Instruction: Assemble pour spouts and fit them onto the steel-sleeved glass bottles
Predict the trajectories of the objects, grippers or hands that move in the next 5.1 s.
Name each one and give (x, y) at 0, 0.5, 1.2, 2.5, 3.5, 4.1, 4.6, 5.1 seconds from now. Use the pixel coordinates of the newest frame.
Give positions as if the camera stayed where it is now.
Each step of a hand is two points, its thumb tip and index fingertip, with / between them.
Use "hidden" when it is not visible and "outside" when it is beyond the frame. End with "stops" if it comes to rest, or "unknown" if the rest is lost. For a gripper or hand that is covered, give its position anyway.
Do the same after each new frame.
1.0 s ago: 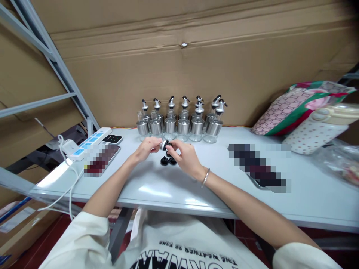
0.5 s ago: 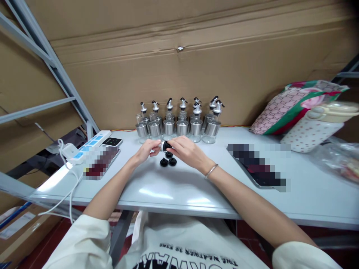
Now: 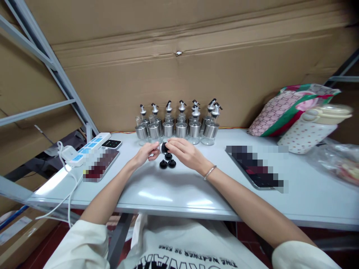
silver pour spout: (159, 148) (153, 145) (148, 149) (159, 149) hidden hidden hidden hidden
black plastic cap: (164, 148) (176, 152) (174, 156) (176, 159) hidden hidden hidden hidden
left hand: (158, 140)/(149, 151) (153, 145)/(154, 144) (120, 173)/(119, 172) (163, 159)/(160, 146) (170, 149)/(175, 146) (172, 150)/(176, 152) (168, 152)/(173, 153) (168, 154)/(173, 156)
right hand: (173, 150)/(165, 148) (178, 153)/(173, 152) (177, 157)/(173, 158) (181, 151)/(173, 146) (172, 158)/(172, 149) (173, 158)/(172, 156) (174, 167)/(170, 157) (176, 163)/(170, 157)

